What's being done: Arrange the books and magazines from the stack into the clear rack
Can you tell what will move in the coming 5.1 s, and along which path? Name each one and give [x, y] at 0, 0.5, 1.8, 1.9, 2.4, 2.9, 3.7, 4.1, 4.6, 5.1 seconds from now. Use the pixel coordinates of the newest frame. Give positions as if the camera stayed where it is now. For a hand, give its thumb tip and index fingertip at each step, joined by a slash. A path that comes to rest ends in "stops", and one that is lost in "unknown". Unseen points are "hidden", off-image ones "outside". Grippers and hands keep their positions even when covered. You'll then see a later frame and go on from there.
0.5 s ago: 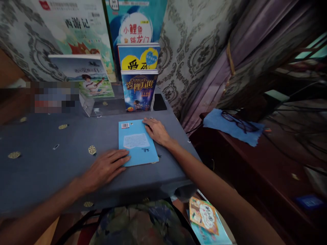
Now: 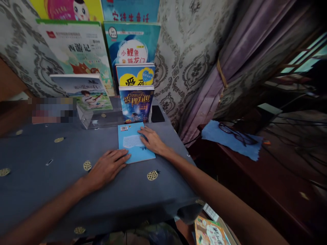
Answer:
light blue paperback with a girl on the cover: [135, 142] [135, 142] [134, 142] [134, 142] [134, 142] [134, 145] [133, 143] [135, 185] [128, 162] [133, 152]
left hand: [124, 164]/[132, 156] [125, 163]/[131, 155] [123, 165]/[128, 162] [123, 167]/[130, 164] [121, 129]/[122, 129] [144, 128]/[145, 129] [124, 166]/[129, 146] [115, 217]/[126, 195] [111, 135]/[110, 144] [118, 138]/[119, 136]
right hand: [141, 138]/[138, 131] [125, 137]/[122, 131] [143, 174]/[142, 156] [145, 174]/[144, 156] [145, 174]/[143, 156] [145, 174]/[143, 156] [145, 164]/[143, 150] [163, 220]/[149, 207] [151, 138]/[149, 140] [147, 136]/[143, 134]

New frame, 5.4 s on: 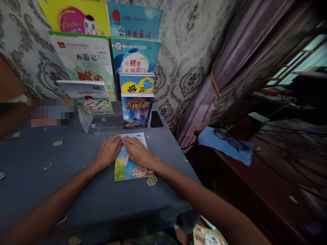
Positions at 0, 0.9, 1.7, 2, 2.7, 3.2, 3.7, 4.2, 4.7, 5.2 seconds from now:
light blue paperback with a girl on the cover: [131, 158] [131, 156] [133, 154] [133, 152] [132, 156] [132, 156] [115, 155] [114, 150] stops
left hand: [121, 144]/[122, 139] [118, 150]/[122, 144] [147, 187]/[154, 180] [150, 166]/[152, 162] [127, 142]/[129, 139] [123, 145]/[126, 141] [128, 142]/[132, 142] [129, 162]/[129, 154] [128, 157]/[125, 159] [127, 157]/[124, 159]
right hand: [129, 149]/[122, 141] [143, 142]/[139, 137] [143, 142]/[138, 137] [144, 136]/[139, 133] [145, 135]/[141, 132] [142, 144]/[138, 139] [118, 190]/[112, 182] [144, 147]/[139, 145] [147, 150]/[141, 144] [142, 157]/[134, 149]

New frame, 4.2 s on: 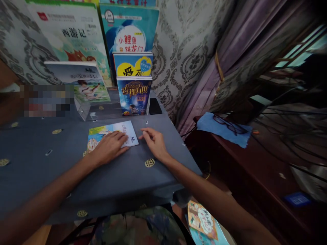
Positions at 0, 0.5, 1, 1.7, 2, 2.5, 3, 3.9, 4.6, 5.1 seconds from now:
light blue paperback with a girl on the cover: [112, 136] [112, 135] [113, 136] [111, 134] [111, 135] [109, 135] [110, 136] [122, 133] [124, 135] [121, 134]
left hand: [128, 147]/[128, 139] [127, 142]/[124, 144] [126, 142]/[123, 144] [106, 155]/[107, 142] [104, 157]/[106, 150] [98, 155]/[103, 155] [98, 150]/[102, 147] [116, 149]/[113, 141] [117, 126]/[118, 120] [115, 126]/[116, 120]
right hand: [142, 131]/[137, 130] [145, 134]/[139, 128] [140, 140]/[132, 134] [135, 142]/[131, 139] [134, 137]/[131, 132] [133, 139]/[128, 134] [107, 162]/[101, 155] [129, 140]/[128, 135] [129, 124]/[129, 117] [127, 138]/[129, 128]

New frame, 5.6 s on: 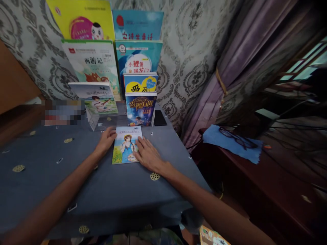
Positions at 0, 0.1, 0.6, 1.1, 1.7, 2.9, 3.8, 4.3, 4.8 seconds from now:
light blue paperback with a girl on the cover: [127, 144] [127, 144] [129, 138] [133, 130] [133, 130] [98, 116] [101, 95] [102, 96] [100, 98]
right hand: [133, 153]/[134, 141] [133, 153]/[134, 141] [139, 142]/[140, 130] [143, 139]/[141, 131] [143, 139]/[142, 134] [116, 118]/[111, 120] [115, 101]/[114, 91] [115, 98]/[115, 92] [113, 104]/[113, 99]

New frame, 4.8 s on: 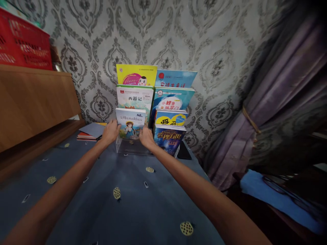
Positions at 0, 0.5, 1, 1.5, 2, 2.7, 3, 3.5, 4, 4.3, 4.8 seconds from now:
thin grey notebook: [93, 130] [93, 130] [93, 130] [93, 130] [93, 130] [93, 130] [93, 131] [94, 130] [93, 133] [95, 137] [90, 149]
left hand: [119, 125]/[119, 125] [120, 123]/[119, 121] [121, 124]/[119, 120] [120, 121]/[119, 120] [119, 123]/[119, 122] [105, 142]/[105, 137] [99, 139]/[97, 134] [95, 138]/[98, 137] [96, 141]/[97, 142] [94, 145]/[100, 139] [85, 158]/[95, 153]
right hand: [142, 132]/[142, 127] [145, 130]/[143, 123] [145, 127]/[143, 122] [144, 128]/[142, 125] [144, 132]/[142, 127] [136, 166]/[131, 160] [137, 166]/[131, 164] [136, 167]/[130, 166] stops

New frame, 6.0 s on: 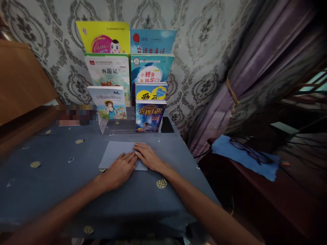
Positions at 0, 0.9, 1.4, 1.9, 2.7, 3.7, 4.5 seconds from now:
thin grey notebook: [122, 155] [126, 155] [122, 155] [123, 156] [141, 149] [139, 158] [140, 157]
left hand: [135, 165]/[139, 157] [120, 147]/[123, 142] [119, 178]/[131, 167] [103, 171]/[119, 164] [126, 150]/[122, 157] [128, 145]/[131, 142] [128, 146]/[130, 143]
right hand: [136, 153]/[131, 149] [137, 168]/[132, 158] [138, 175]/[132, 167] [138, 176]/[131, 168] [155, 148]/[155, 146] [138, 147]/[132, 141] [149, 145]/[144, 139]

